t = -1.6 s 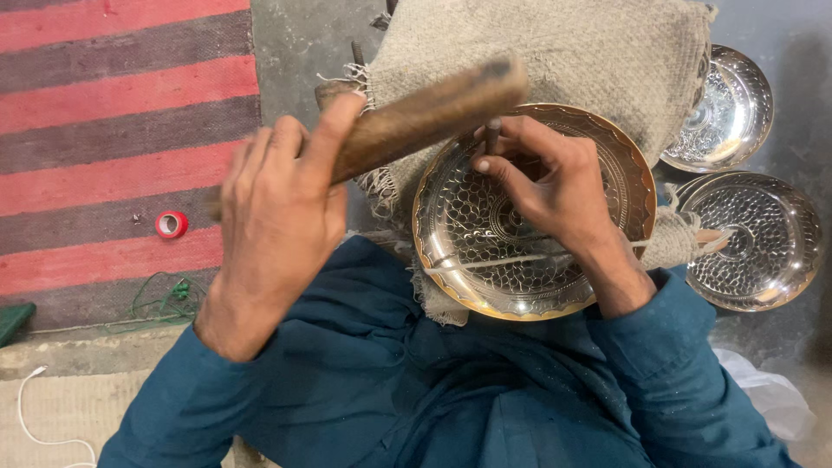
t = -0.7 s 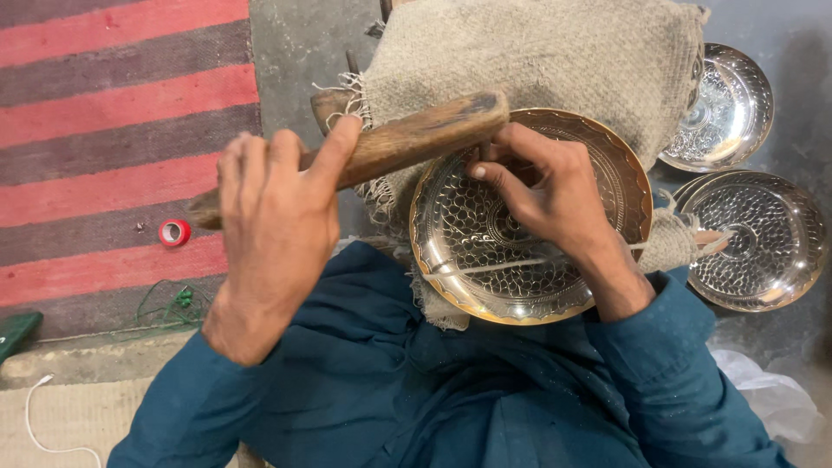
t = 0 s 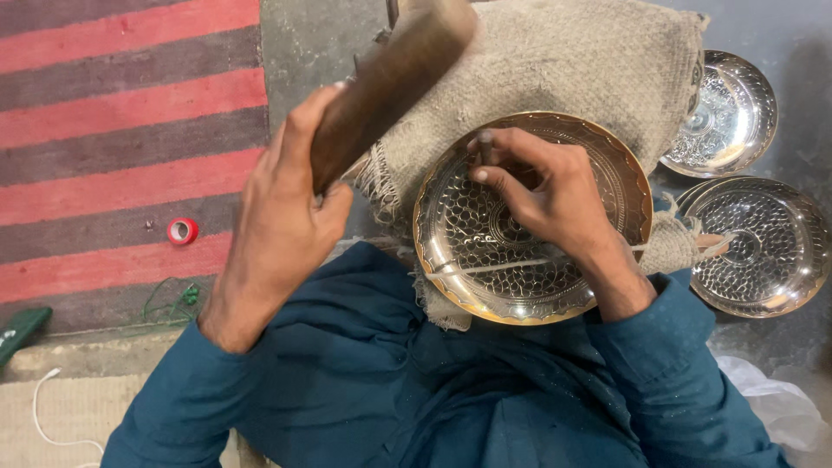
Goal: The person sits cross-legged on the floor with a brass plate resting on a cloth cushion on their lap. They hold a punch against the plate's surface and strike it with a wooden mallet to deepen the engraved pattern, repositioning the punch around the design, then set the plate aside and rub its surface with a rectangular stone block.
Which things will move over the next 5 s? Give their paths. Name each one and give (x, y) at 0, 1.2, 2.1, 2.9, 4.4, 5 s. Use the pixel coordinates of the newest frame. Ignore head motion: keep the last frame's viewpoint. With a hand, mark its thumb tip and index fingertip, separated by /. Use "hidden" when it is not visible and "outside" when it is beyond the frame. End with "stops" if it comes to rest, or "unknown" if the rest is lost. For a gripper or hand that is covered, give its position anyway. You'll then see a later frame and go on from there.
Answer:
wooden mallet stick: (364, 110) (356, 190) (348, 165) (345, 173) (350, 155) (344, 276)
small metal punch: (486, 149) (466, 157) (471, 135) (465, 150) (463, 142) (539, 150)
left hand: (340, 184)/(332, 95) (335, 229)/(344, 150) (335, 229)/(320, 142) (315, 192)/(330, 126) (325, 207)/(315, 127) (339, 323)/(333, 274)
right hand: (479, 175)/(475, 143) (472, 172)/(463, 153) (471, 162)/(466, 127) (469, 167)/(462, 141) (467, 168)/(454, 131) (542, 137)/(536, 134)

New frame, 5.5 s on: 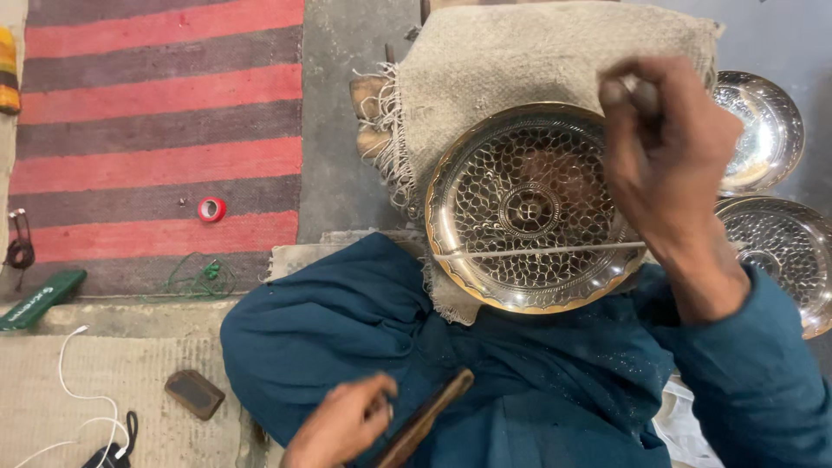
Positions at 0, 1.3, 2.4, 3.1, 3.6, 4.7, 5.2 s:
wooden mallet stick: (416, 429) (416, 429) (414, 403) (377, 328) (369, 253) (367, 209) (360, 201)
small metal punch: (637, 96) (629, 251) (494, 138) (457, 159) stops
left hand: (385, 412)/(390, 392) (418, 191)/(415, 183) (410, 429)/(401, 406) (403, 340)/(384, 315) (385, 283)/(358, 240) (379, 260)/(350, 188) (365, 237)/(346, 163)
right hand: (609, 90)/(617, 89) (616, 258)/(614, 230) (492, 162)/(497, 146) (474, 182)/(455, 165) (470, 182)/(450, 161) stops

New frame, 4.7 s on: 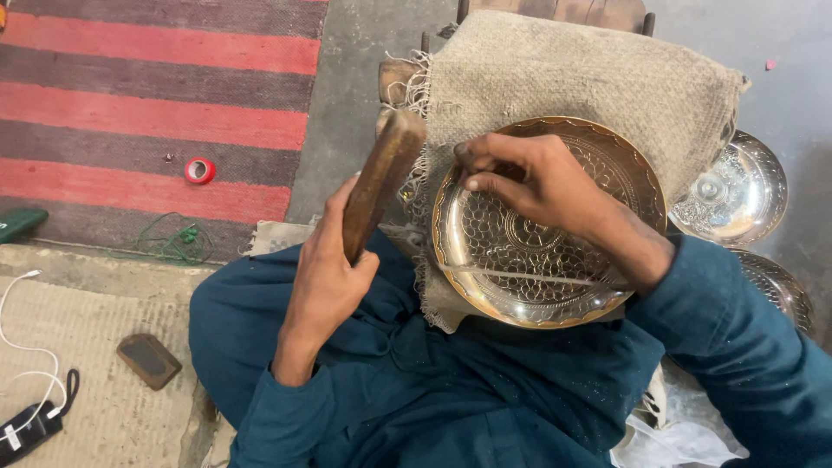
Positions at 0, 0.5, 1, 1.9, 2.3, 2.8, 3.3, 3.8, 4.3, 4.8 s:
wooden mallet stick: (373, 195) (370, 184) (362, 172) (367, 187) (365, 188) (358, 187) (375, 170) (360, 171) (376, 162) (383, 160)
small metal punch: (464, 161) (461, 161) (462, 161) (464, 167) (461, 168) (464, 162) (477, 163) (464, 174) (481, 158) (482, 158)
left hand: (369, 251)/(353, 173) (360, 225)/(355, 147) (352, 215)/(336, 143) (349, 223)/(354, 154) (346, 222)/(353, 154) (348, 230)/(339, 157) (358, 224)/(356, 142) (354, 218)/(342, 140) (353, 220)/(353, 145) (359, 206)/(364, 126)
right hand: (473, 188)/(462, 166) (475, 185)/(461, 161) (470, 186)/(458, 164) (469, 190)/(461, 173) (468, 190)/(459, 176) (469, 186)/(464, 178) (483, 192)/(473, 166) (474, 196)/(462, 173) (484, 186)/(480, 157) (485, 188)/(480, 157)

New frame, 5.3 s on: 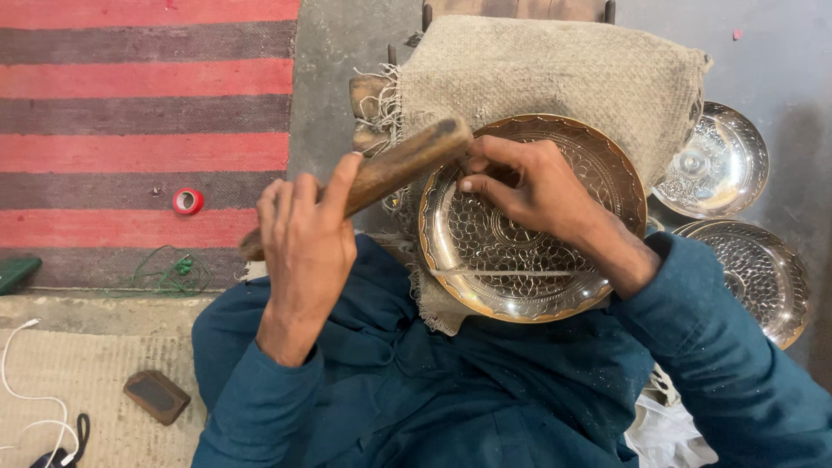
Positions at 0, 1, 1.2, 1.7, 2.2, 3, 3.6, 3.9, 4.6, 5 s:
wooden mallet stick: (361, 186) (362, 186) (358, 189) (373, 187) (368, 181) (359, 161) (362, 190) (363, 161) (365, 189) (360, 190)
left hand: (338, 210)/(350, 150) (337, 216)/(349, 155) (338, 225)/(346, 161) (361, 244)/(355, 169) (354, 233)/(343, 156) (349, 220)/(334, 141) (335, 217)/(350, 152) (357, 222)/(333, 149) (343, 215)/(353, 155) (337, 215)/(352, 151)
right hand: (468, 189)/(471, 179) (466, 191)/(461, 175) (464, 191)/(455, 161) (477, 197)/(468, 169) (474, 200)/(461, 174) (476, 194)/(475, 170) (476, 194)/(470, 168) (473, 192)/(465, 162) (476, 197)/(469, 170) (477, 199)/(467, 177)

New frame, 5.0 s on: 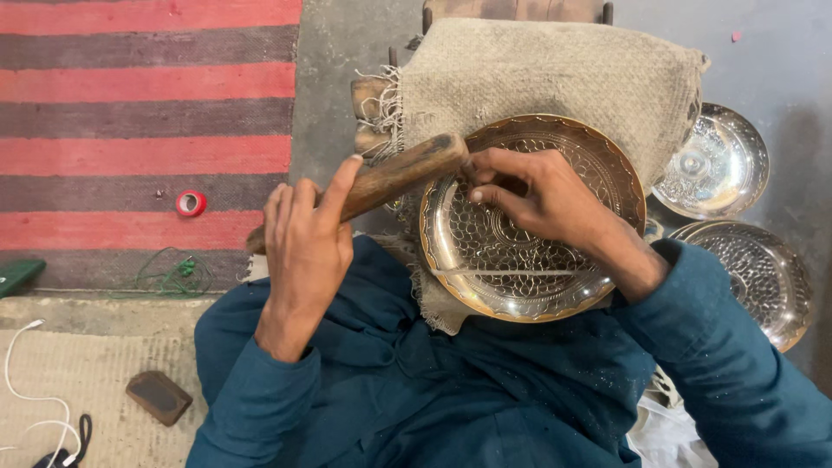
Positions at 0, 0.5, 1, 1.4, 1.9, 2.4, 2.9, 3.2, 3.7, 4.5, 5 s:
wooden mallet stick: (361, 191) (358, 318) (406, 419) (406, 419) (406, 419) (406, 419) (388, 414) (336, 383) (376, 292) (338, 283) (357, 272)
small metal punch: (469, 173) (602, 153) (580, 276) (584, 271) (592, 286) (533, 218) (461, 176) (434, 205) (427, 204) (429, 218) (432, 194)
left hand: (339, 216)/(353, 153) (343, 363)/(357, 314) (399, 221)/(391, 192) (450, 143)/(437, 138) (424, 251)/(407, 249) (396, 367)/(383, 371) (383, 436)/(375, 412) (370, 413)/(345, 357) (391, 324)/(357, 274) (368, 304)/(325, 256) (390, 305)/(346, 254)
right hand: (477, 200)/(468, 179) (596, 167)/(596, 154) (581, 301)/(565, 259) (582, 296)/(578, 272) (584, 312)/(585, 288) (546, 244)/(526, 213) (474, 202)/(455, 184) (449, 222)/(425, 209) (445, 223)/(418, 205) (444, 232)/(418, 223) (451, 211)/(431, 196)

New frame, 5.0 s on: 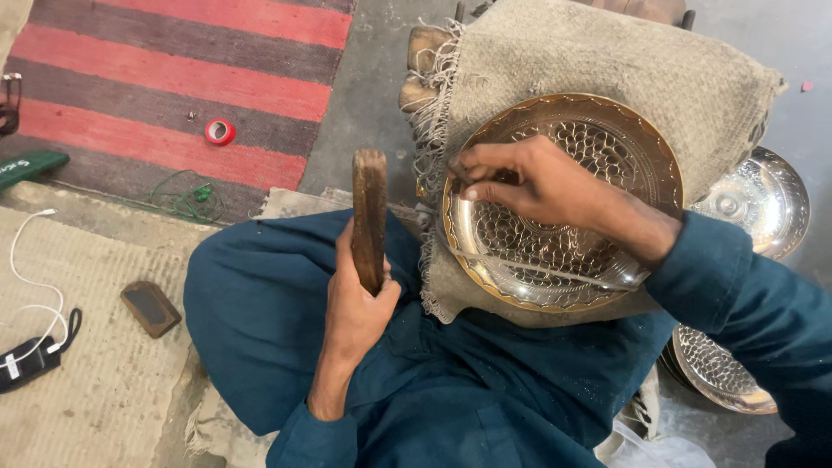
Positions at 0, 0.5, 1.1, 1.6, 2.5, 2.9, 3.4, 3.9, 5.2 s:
wooden mallet stick: (369, 231) (367, 210) (372, 209) (368, 196) (373, 202) (359, 209) (370, 208) (392, 217) (388, 194)
small metal punch: (459, 175) (458, 179) (459, 180) (457, 178) (458, 180) (468, 180) (469, 190) (467, 190) (477, 177)
left hand: (391, 277)/(360, 217) (373, 255)/(348, 187) (365, 239)/(357, 176) (368, 233)/(345, 177) (367, 239)/(352, 177) (370, 253)/(345, 190) (391, 256)/(361, 189) (374, 255)/(373, 192) (374, 233)/(369, 167)
right hand: (474, 197)/(457, 178) (474, 200)/(457, 179) (473, 199)/(460, 186) (473, 199)/(454, 178) (472, 200)/(452, 184) (482, 200)/(469, 184) (483, 209)/(460, 186) (482, 210)/(465, 203) (487, 197)/(481, 182)

